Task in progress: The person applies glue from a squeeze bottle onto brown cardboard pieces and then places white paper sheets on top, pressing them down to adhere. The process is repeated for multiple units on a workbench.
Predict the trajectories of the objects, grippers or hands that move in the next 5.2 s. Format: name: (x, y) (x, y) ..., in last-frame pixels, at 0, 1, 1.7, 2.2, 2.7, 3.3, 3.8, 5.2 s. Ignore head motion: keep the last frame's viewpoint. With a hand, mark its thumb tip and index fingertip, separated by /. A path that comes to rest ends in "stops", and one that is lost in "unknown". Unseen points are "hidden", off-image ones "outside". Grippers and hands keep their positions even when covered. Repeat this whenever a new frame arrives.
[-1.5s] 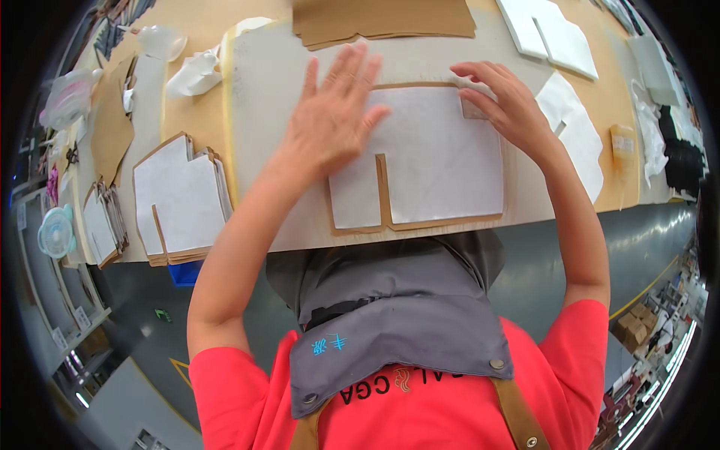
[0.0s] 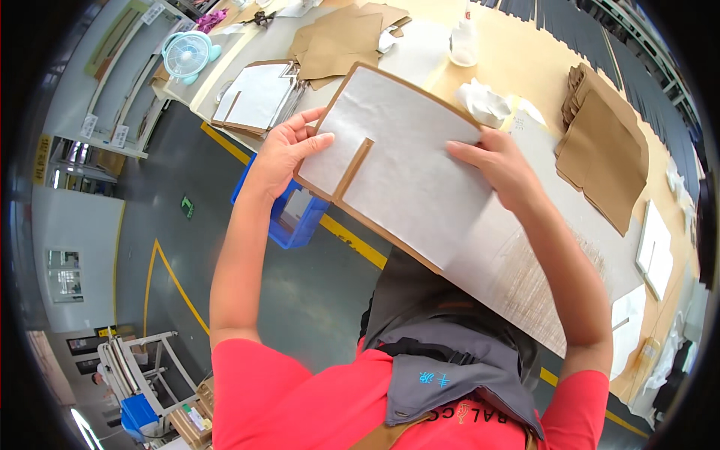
brown notched cardboard piece: (603, 157) (603, 157) (614, 166) (613, 226) (551, 280) stops
squeeze bottle of yellow glue: (647, 354) (647, 354) (647, 354) (647, 354) (647, 354) (646, 354) (668, 304) (612, 189)
crumpled white tissue: (484, 103) (484, 103) (484, 103) (484, 103) (484, 103) (484, 103) (484, 103) (504, 126)
left hand: (330, 134)/(332, 112) (492, 155)/(499, 140) (593, 135)/(586, 135) (605, 215)/(619, 186) (524, 249)/(533, 234) (523, 255)/(533, 239) (487, 170)/(493, 153) (488, 146)/(495, 148)
right hand: (449, 146)/(450, 146) (569, 182)/(569, 183) (591, 198)/(596, 192) (645, 260)/(641, 246) (588, 300)/(594, 294) (647, 352)/(650, 356) (675, 318)/(673, 294) (620, 185)/(602, 174)

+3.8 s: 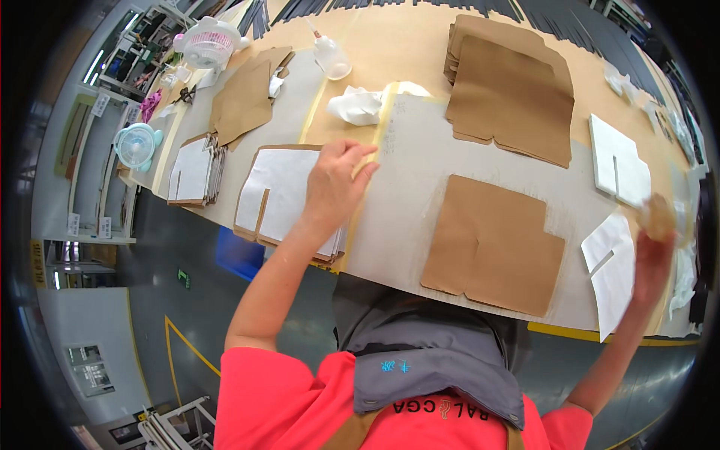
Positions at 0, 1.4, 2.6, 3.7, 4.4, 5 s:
squeeze bottle of yellow glue: (657, 218) (506, 125) (506, 224) (570, 259) (594, 258) (595, 289)
crumpled white tissue: (357, 106) (380, 119) (367, 121) stops
left hand: (373, 167)/(372, 149) (374, 143)/(381, 142) (411, 249)/(415, 241) (405, 248)/(410, 239) stops
right hand: (672, 230)/(660, 204) (520, 115)/(505, 115) (475, 264)/(529, 207) (532, 285)/(592, 251) (585, 272)/(618, 254) (577, 304)/(621, 281)

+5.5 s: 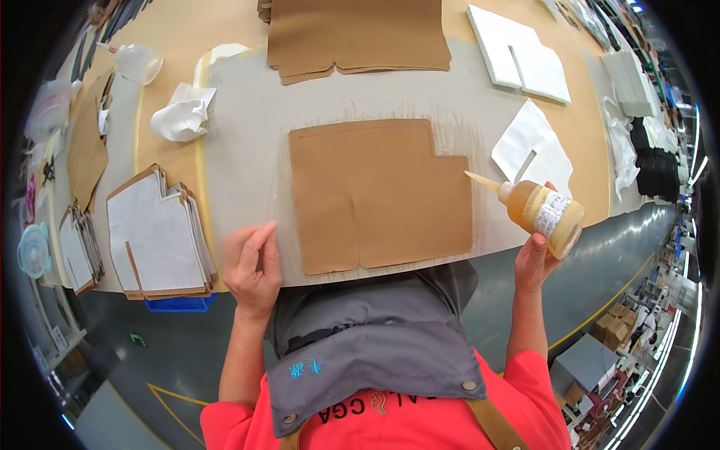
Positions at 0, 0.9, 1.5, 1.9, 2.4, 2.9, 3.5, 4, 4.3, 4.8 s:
squeeze bottle of yellow glue: (542, 215) (538, 274) (534, 273) (508, 270) (476, 267) (490, 219) (462, 222) (475, 225) (476, 249) (485, 280)
right hand: (536, 235)/(573, 201) (533, 297)/(565, 258) (543, 293)/(547, 261) (522, 288)/(518, 253) (487, 292)/(493, 241) (482, 265)/(517, 183) (438, 270)/(495, 189) (468, 260)/(501, 184) (467, 290)/(508, 214) (470, 322)/(517, 241)

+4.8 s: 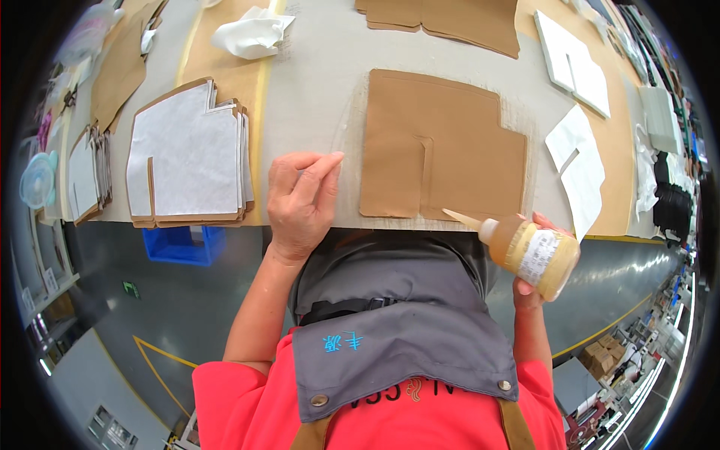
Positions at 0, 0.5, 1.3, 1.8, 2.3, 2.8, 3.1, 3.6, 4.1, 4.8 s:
squeeze bottle of yellow glue: (532, 253) (536, 169) (521, 193) (508, 211) (520, 146) (485, 70) (488, 91) (485, 148) (478, 204) (614, 176)
right hand: (518, 290)/(561, 223) (555, 193)/(554, 147) (535, 218)/(541, 164) (517, 242)/(525, 177) (557, 162)/(520, 126) (508, 78)/(489, 63) (517, 101)/(494, 81) (511, 163)/(497, 125) (482, 251)/(499, 157) (608, 173)/(624, 173)

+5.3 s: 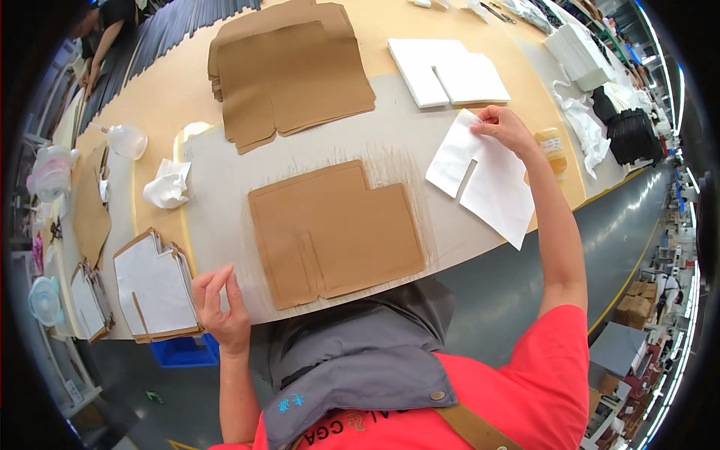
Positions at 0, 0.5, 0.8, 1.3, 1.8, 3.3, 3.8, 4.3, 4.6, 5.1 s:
white slotted paper sheet: (484, 175) (501, 185) (521, 202) (465, 189) (335, 255) (334, 233) stops
left hand: (228, 278)/(228, 267) (449, 171)/(438, 121) (503, 172)/(504, 160) (421, 124)/(436, 131) (273, 259)/(281, 238) (284, 235)/(292, 223) (282, 246)/(267, 219) (288, 252)/(273, 219) stops
right hand: (472, 128)/(478, 125) (502, 146)/(511, 143) (530, 171)/(536, 163) (484, 214)/(463, 189) (408, 252)/(402, 237) (401, 223)/(402, 207) stops

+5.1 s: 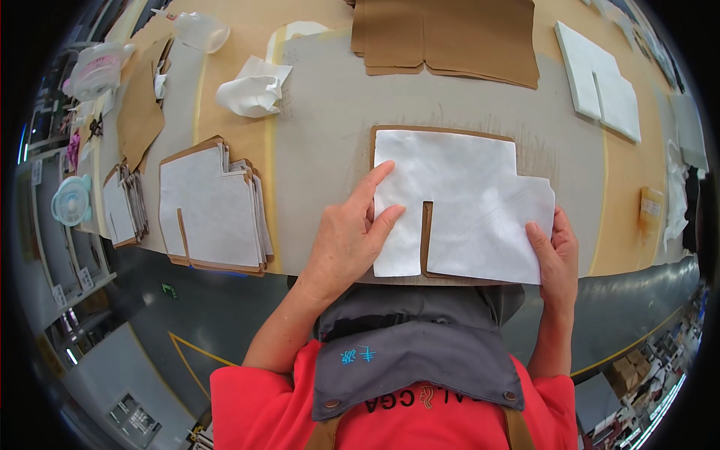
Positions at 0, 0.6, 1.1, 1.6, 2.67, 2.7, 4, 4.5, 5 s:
left hand: (398, 211)/(387, 166) (399, 232)/(383, 170) (398, 233)/(385, 168) (379, 230)/(363, 170) (491, 246)/(517, 235) (491, 248)/(517, 239) (426, 185)/(444, 152) (400, 189)/(380, 137) (429, 210)/(416, 152)
right hand: (530, 222)/(530, 201) (530, 221)/(532, 201) (530, 222)/(533, 200) (528, 226)/(536, 200) (545, 241)/(567, 218) (550, 241)/(571, 220) (443, 216)/(467, 158) (475, 200)/(515, 151) (460, 218)/(503, 156)

